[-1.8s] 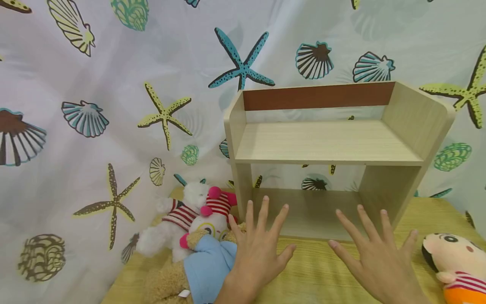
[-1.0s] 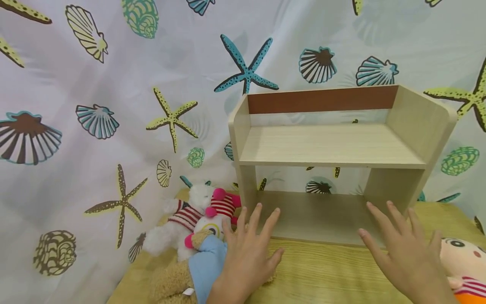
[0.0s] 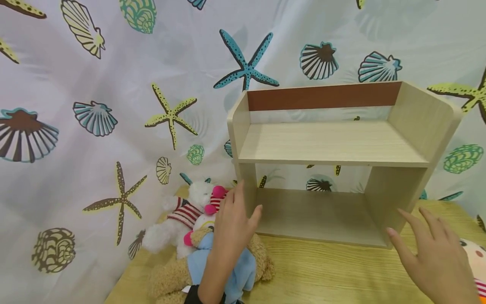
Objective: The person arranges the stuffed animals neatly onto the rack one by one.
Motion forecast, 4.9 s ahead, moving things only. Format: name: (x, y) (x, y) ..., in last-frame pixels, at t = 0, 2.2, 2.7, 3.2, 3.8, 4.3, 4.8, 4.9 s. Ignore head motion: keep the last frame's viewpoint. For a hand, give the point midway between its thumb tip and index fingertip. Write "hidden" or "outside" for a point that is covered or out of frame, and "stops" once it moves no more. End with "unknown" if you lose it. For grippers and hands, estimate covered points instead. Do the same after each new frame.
Shin-chan plush doll with striped shirt and orange shorts: (477, 266) hidden hidden (422, 264) (380, 243) (355, 230) (333, 218) (329, 215)
left hand: (254, 191) (241, 166) stops

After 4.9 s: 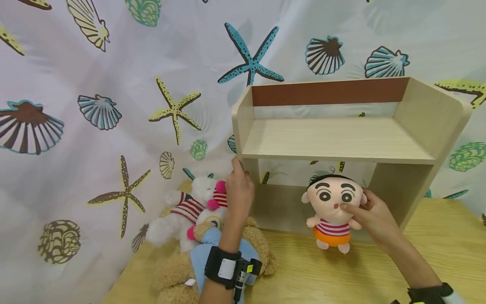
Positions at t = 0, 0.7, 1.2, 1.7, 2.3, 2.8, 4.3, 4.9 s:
Shin-chan plush doll with striped shirt and orange shorts: (333, 211) (311, 200) (298, 196) (286, 192) (281, 192) (277, 188) (271, 182) (273, 184)
right hand: (342, 195) (320, 184) (307, 181) (295, 178) (290, 178) (285, 175) (280, 168) (288, 171)

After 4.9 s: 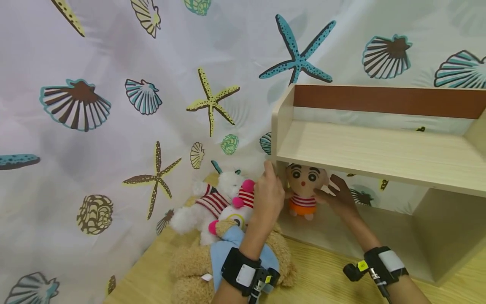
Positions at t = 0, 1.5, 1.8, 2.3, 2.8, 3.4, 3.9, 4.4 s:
right hand: (323, 180) (389, 200) (411, 205) (455, 213) outside outside outside (485, 211)

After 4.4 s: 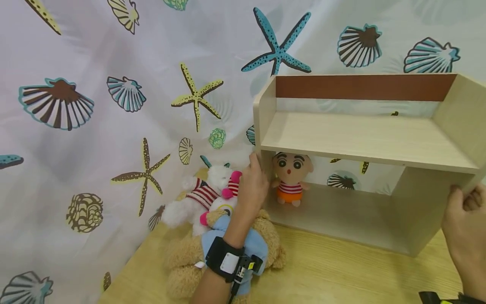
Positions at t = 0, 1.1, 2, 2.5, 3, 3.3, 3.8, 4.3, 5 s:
brown teddy bear in blue shirt: (215, 246) (215, 246) (229, 252) (229, 252) (228, 250) (233, 248) (239, 245) (253, 244) (273, 238)
left hand: (261, 163) (271, 238) (273, 244) (273, 238) (269, 235) (268, 226) (271, 223) (274, 213) (276, 198)

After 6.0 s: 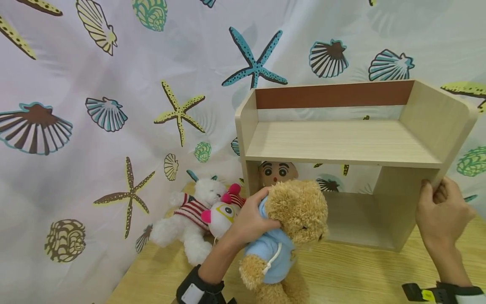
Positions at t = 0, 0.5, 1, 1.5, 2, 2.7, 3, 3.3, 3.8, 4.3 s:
brown teddy bear in blue shirt: (279, 242) (294, 239) (306, 234) (321, 227) (331, 217) (341, 210) (344, 209) (350, 210) (354, 205) (355, 199)
left hand: (283, 204) (292, 203) (299, 201) (310, 193) (318, 189) (325, 173) (332, 169) (339, 168) (343, 177) (347, 168)

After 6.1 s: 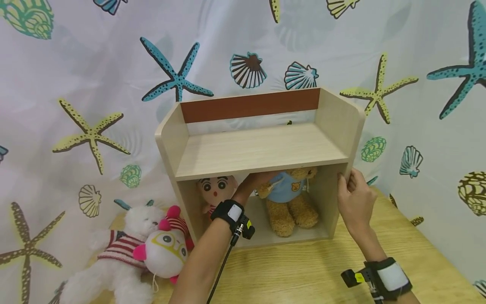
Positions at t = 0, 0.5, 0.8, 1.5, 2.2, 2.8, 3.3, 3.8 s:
left hand: (283, 154) (283, 164) (277, 166) (267, 176) (241, 199) (209, 218) (177, 227) (154, 251)

